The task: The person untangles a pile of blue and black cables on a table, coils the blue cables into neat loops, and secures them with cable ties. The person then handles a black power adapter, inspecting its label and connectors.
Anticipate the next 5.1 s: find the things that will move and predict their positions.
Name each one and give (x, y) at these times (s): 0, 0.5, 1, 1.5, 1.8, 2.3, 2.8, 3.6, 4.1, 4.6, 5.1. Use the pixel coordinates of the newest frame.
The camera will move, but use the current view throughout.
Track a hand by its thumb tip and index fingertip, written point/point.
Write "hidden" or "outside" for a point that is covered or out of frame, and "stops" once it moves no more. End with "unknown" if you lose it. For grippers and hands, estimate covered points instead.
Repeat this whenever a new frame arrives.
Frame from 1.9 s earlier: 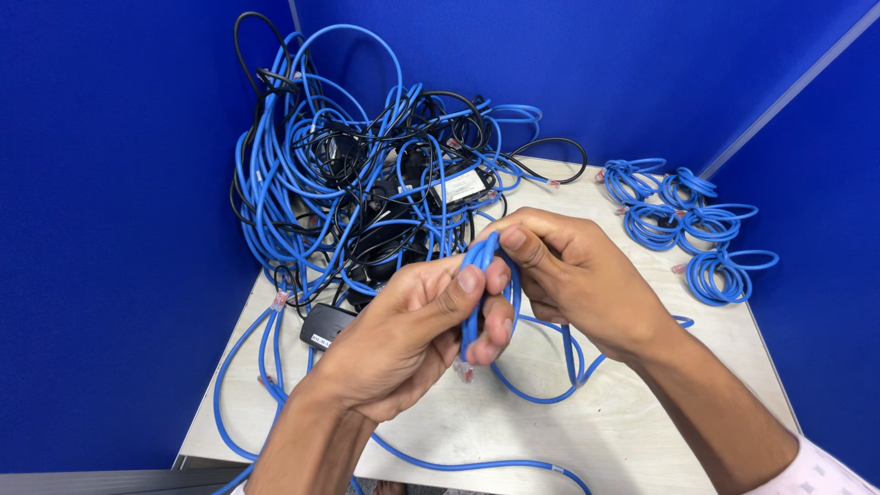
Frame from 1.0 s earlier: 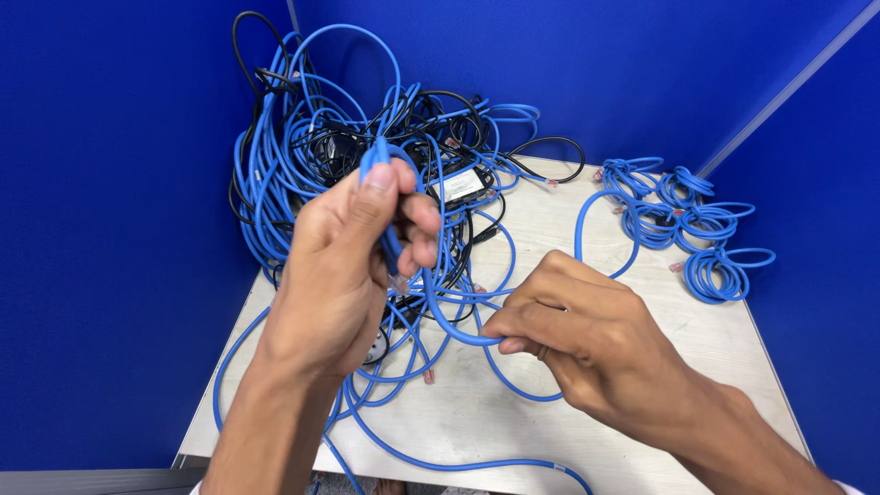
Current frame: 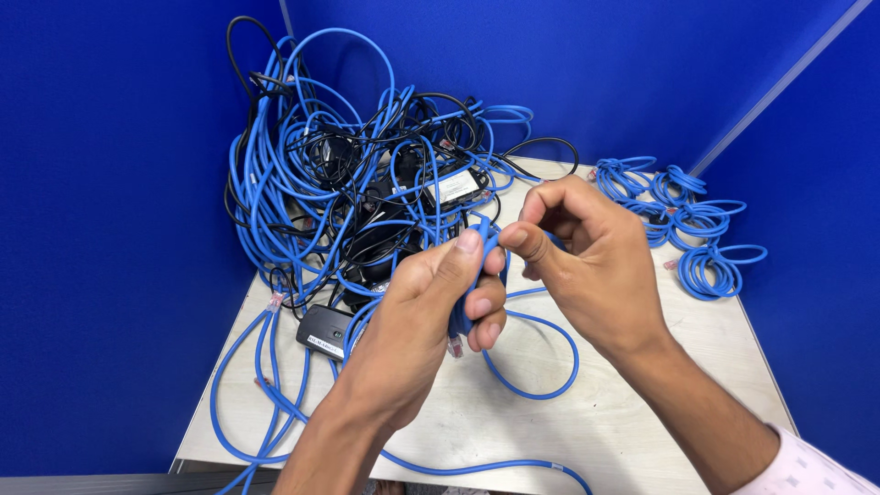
blue ethernet cable with black grommet: (477, 278) (425, 233) (380, 218) (427, 232) (470, 245) (495, 278) (433, 242) (417, 230) (472, 234) (499, 256) (508, 305)
left hand: (461, 227)/(497, 274) (354, 179)/(395, 216) (302, 168)/(347, 200) (421, 194)/(457, 238) (477, 220)/(508, 248) (499, 249)/(531, 290) (368, 194)/(417, 228) (379, 191)/(422, 228) (500, 222)/(514, 242) (520, 229)/(547, 266) (522, 258)/(541, 313)
right hand: (508, 228)/(527, 228) (530, 286)/(548, 261) (547, 279)/(550, 270) (558, 317)/(520, 300) (523, 268)/(518, 268) (510, 255)/(573, 223) (556, 261)/(572, 243) (567, 317)/(525, 298) (561, 347)/(536, 337) (534, 275)/(555, 240) (523, 279)/(572, 249)

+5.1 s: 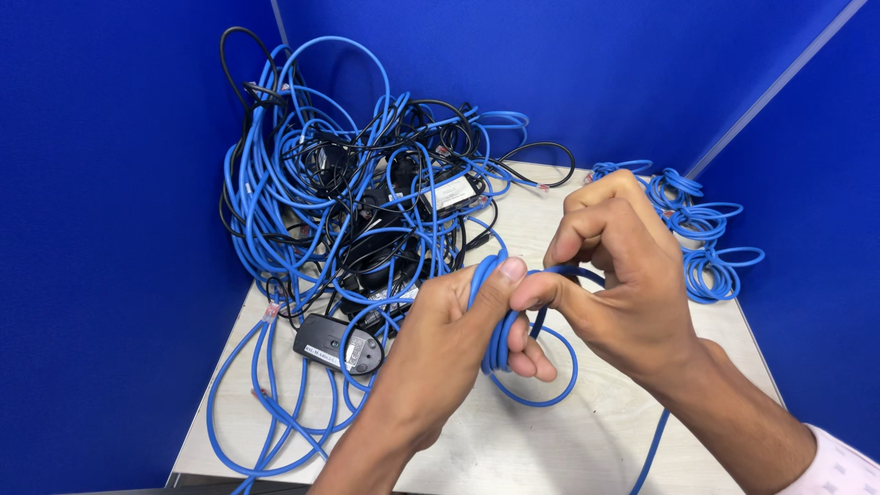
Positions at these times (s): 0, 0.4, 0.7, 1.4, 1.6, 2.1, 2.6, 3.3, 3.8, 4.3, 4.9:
blue ethernet cable with black grommet: (498, 309) (507, 316) (490, 302) (414, 250) (412, 250) (445, 243) (486, 255) (534, 281) (532, 314) (528, 306) (586, 305)
left hand: (510, 262)/(532, 317) (507, 277)/(529, 328) (473, 265)/(497, 311) (355, 206)/(401, 240) (373, 206)/(408, 240) (447, 210)/(473, 246) (509, 242)/(528, 259) (557, 283)/(575, 299) (560, 323)/(557, 359) (538, 301)/(561, 336) (605, 296)/(610, 347)
right hand: (512, 283)/(559, 252) (523, 285)/(553, 262) (549, 279)/(568, 256) (579, 312)/(583, 302) (568, 325)/(571, 311) (560, 350)/(547, 338) (557, 303)/(547, 297) (559, 283)/(543, 193) (556, 302)/(526, 283) (546, 293)/(527, 273) (635, 290)/(598, 253)

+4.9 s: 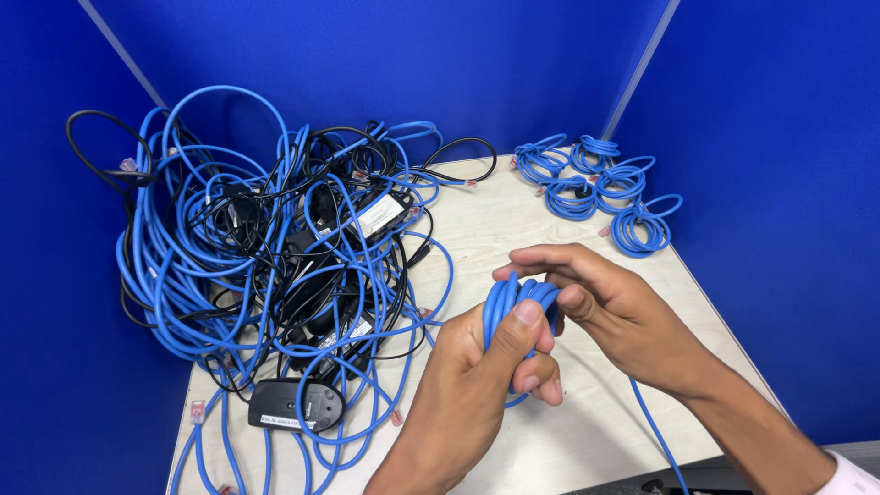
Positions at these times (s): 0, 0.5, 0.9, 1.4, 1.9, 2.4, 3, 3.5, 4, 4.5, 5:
blue ethernet cable with black grommet: (517, 313) (542, 300) (469, 279) (410, 267) (449, 272) (489, 298) (499, 322) (403, 267) (427, 268) (462, 276) (486, 291)
left hand: (526, 306)/(546, 352) (546, 276)/(575, 317) (446, 249)/(487, 283) (387, 237)/(423, 266) (454, 250)/(487, 280) (494, 278)/(542, 291) (511, 302)/(536, 331) (378, 232)/(415, 251) (436, 243)/(468, 256) (485, 258)/(511, 278) (532, 304)/(522, 324)
right hand: (560, 287)/(522, 254) (599, 303)/(611, 280) (585, 311)/(599, 299) (566, 351)/(566, 336) (585, 381)/(567, 368) (559, 268)/(552, 273) (530, 275)/(540, 273) (554, 354)/(554, 327) (565, 349)/(539, 337) (537, 279)/(564, 267) (533, 268)/(552, 255)

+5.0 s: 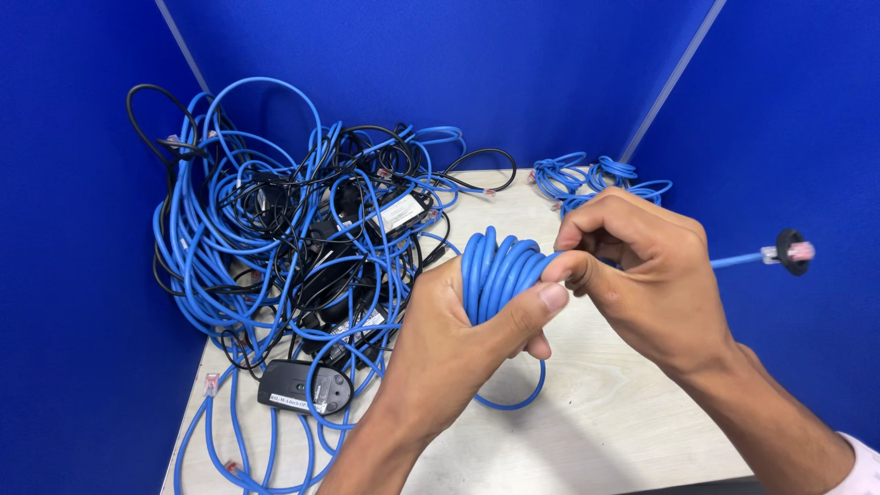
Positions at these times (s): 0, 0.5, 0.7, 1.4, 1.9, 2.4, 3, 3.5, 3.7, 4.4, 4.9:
blue ethernet cable with black grommet: (500, 278) (445, 264) (448, 266) (522, 278) (530, 287) (532, 288) (532, 280) (548, 302) (551, 309) (520, 277) (536, 270)
left hand: (544, 290)/(533, 311) (439, 222)/(449, 261) (439, 223)/(450, 258) (479, 219)/(499, 259) (497, 223)/(511, 263) (508, 231)/(521, 277) (512, 220)/(523, 269) (534, 238)/(543, 297) (533, 245)/(545, 290) (528, 236)/(534, 276) (550, 236)/(556, 282)
right hand: (546, 259)/(565, 249) (582, 271)/(572, 245) (579, 288)/(570, 274) (574, 212)/(563, 205) (549, 253)/(532, 215) (563, 245)/(540, 275) (536, 322)/(567, 183) (564, 289)/(569, 169) (565, 273)/(567, 189) (567, 263)/(578, 226) (579, 250)/(616, 223)

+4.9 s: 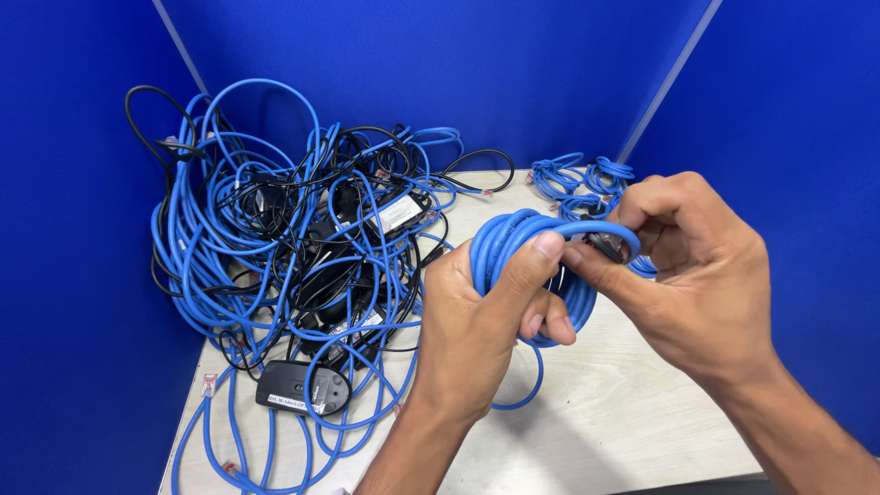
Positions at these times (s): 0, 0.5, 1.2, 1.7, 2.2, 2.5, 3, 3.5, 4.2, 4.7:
blue ethernet cable with black grommet: (533, 272) (529, 265) (516, 275) (545, 300) (550, 294) (567, 305) (585, 295) (568, 294) (572, 298) (577, 293)
left hand: (548, 239)/(554, 284) (551, 243)/(558, 280) (520, 244)/(533, 280) (531, 247)/(544, 283) (516, 230)/(529, 268) (537, 239)/(551, 276) (546, 227)/(562, 266) (548, 232)/(557, 268) (539, 228)/(550, 266) (537, 223)/(553, 258)
right hand: (577, 252)/(614, 224) (591, 229)/(630, 227) (613, 202)/(572, 196) (640, 291)/(602, 259) (624, 238)/(585, 207) (621, 266)/(604, 217) (653, 236)/(644, 188) (633, 217)/(637, 166) (608, 245)/(614, 178) (624, 213)/(637, 189)

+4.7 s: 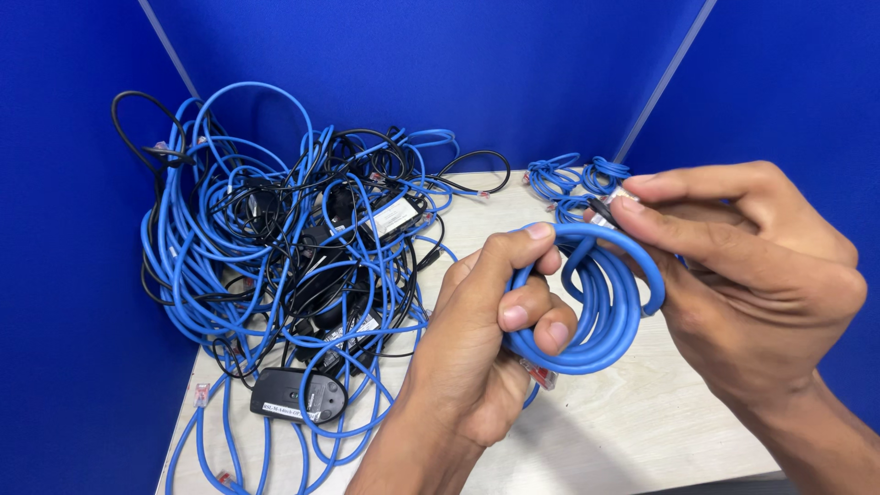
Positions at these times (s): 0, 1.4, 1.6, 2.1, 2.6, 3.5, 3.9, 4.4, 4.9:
blue ethernet cable with black grommet: (572, 297) (514, 358) (504, 360) (500, 353) (514, 342) (516, 341) (521, 327) (517, 316) (501, 302)
left hand: (530, 227)/(547, 262) (483, 303)/(488, 324) (475, 309)/(480, 329) (474, 302)/(479, 324) (482, 291)/(487, 314) (522, 287)/(505, 326) (544, 280)/(532, 313) (528, 263)/(508, 314) (491, 247)/(481, 283)
right hand: (618, 217)/(630, 193) (525, 336)/(511, 296) (523, 342)/(499, 303) (544, 320)/(513, 298) (596, 256)/(580, 248) (578, 294)/(562, 279) (594, 253)/(576, 243) (590, 265)/(579, 254) (602, 245)/(593, 236)

